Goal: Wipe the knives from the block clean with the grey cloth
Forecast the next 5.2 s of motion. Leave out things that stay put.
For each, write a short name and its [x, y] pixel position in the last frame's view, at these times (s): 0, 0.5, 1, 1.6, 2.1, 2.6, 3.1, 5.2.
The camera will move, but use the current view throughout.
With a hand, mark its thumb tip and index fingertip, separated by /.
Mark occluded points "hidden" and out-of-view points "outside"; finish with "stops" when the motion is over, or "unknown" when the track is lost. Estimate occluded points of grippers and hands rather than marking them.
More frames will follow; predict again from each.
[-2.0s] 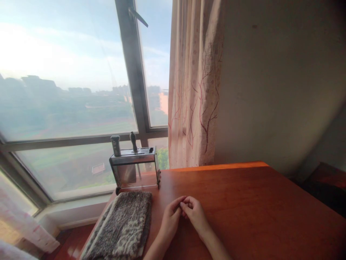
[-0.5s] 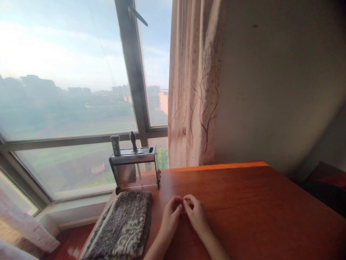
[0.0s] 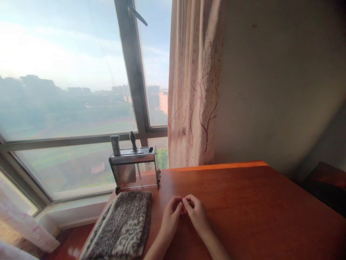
grey patterned cloth: [123, 225] [123, 225] [123, 225] [123, 225] [124, 224] [165, 222] [171, 221] [172, 223]
clear and steel knife block: [135, 169] [135, 169] [135, 169] [135, 169] [135, 169] [135, 169] [135, 169] [174, 167]
black-handled cleaver: [123, 166] [123, 166] [123, 166] [123, 166] [123, 166] [123, 166] [123, 166] [163, 164]
left hand: [184, 203]/[185, 203] [184, 204]/[186, 205] [184, 205]/[185, 205] [175, 208]/[181, 200] [131, 221]/[138, 207] [176, 222]/[180, 205] [153, 195]/[151, 187] [158, 168]/[156, 156]
right hand: [183, 199]/[182, 205] [182, 200]/[183, 208] [182, 200]/[181, 207] [185, 198]/[182, 201] [183, 200]/[181, 203] [185, 205]/[179, 203] [189, 209]/[180, 201] [190, 167]/[193, 153]

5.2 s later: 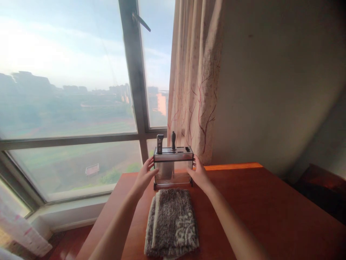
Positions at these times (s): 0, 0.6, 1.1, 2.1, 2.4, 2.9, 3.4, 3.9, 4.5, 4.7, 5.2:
grey patterned cloth: [172, 222] [173, 221] [176, 218] [177, 215] [177, 214] [179, 209] [177, 208] [176, 210] [175, 214] stops
black-handled cleaver: [163, 164] [163, 163] [163, 163] [163, 163] [163, 163] [163, 163] [163, 163] [163, 163] [163, 163] [162, 163] [165, 155]
left hand: [158, 167]/[156, 156] [162, 199]/[162, 192] [165, 200]/[161, 188] [165, 200]/[168, 198] [168, 199]/[168, 194] [174, 206]/[174, 198] [182, 223]/[193, 217] [190, 242]/[202, 235] [164, 142]/[159, 136] [165, 143]/[163, 140] [170, 137]/[167, 134]
right hand: [190, 167]/[192, 154] [185, 201]/[185, 195] [188, 200]/[188, 185] [195, 197]/[180, 203] [187, 205]/[179, 203] [189, 194]/[179, 199] [192, 190]/[179, 196] [186, 202]/[182, 199] [186, 202]/[183, 205] stops

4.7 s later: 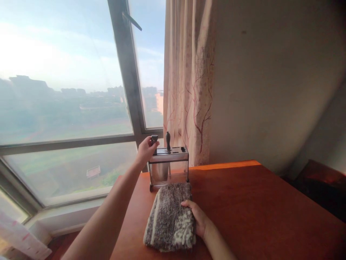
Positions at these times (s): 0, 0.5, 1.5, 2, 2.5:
black-handled cleaver: [158, 164] [160, 156] [150, 139] [156, 161] [164, 184]
left hand: [160, 144]/[158, 141] [164, 137]/[161, 134] [134, 114]/[130, 115] [127, 140]/[126, 140] [136, 174]/[136, 173]
right hand: [182, 204]/[179, 206] [181, 204]/[179, 206] [181, 204]/[178, 205] [184, 201]/[179, 204] [188, 200]/[179, 200]

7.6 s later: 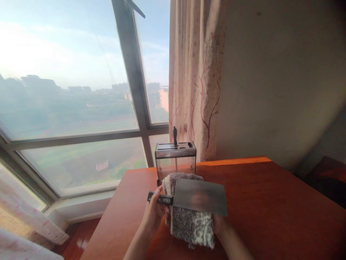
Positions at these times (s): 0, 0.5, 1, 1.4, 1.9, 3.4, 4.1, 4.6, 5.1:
grey patterned cloth: hidden [203, 200] [202, 200] [212, 191] [218, 177] [215, 186] [189, 194] [203, 185] [190, 194]
black-handled cleaver: [193, 197] [185, 187] [186, 188] [186, 187] [183, 183] [185, 185] [163, 200] [178, 190] [163, 200]
left hand: [161, 191]/[165, 185] [154, 187]/[161, 181] [158, 191]/[165, 186] [159, 191]/[162, 188] [160, 190]/[162, 185] [161, 190]/[166, 185] [168, 194]/[169, 188] [164, 194]/[168, 187] [170, 196]/[172, 189]

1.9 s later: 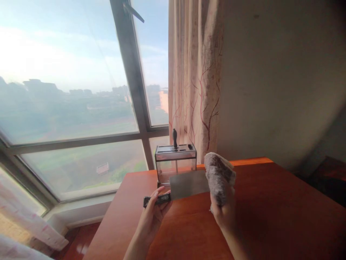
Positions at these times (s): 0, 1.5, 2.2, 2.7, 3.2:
grey patterned cloth: [220, 179] [216, 189] [190, 198] [204, 187] [191, 197]
black-handled cleaver: [184, 186] [185, 188] [164, 204] [179, 193] [164, 204]
left hand: [160, 194]/[163, 188] [162, 193]/[166, 188] [168, 198]/[170, 191] [165, 197]/[169, 191] [171, 200]/[173, 192]
right hand: [212, 193]/[216, 178] [217, 188]/[217, 185] [183, 223]/[178, 195] [196, 202]/[194, 182] [182, 219]/[178, 194]

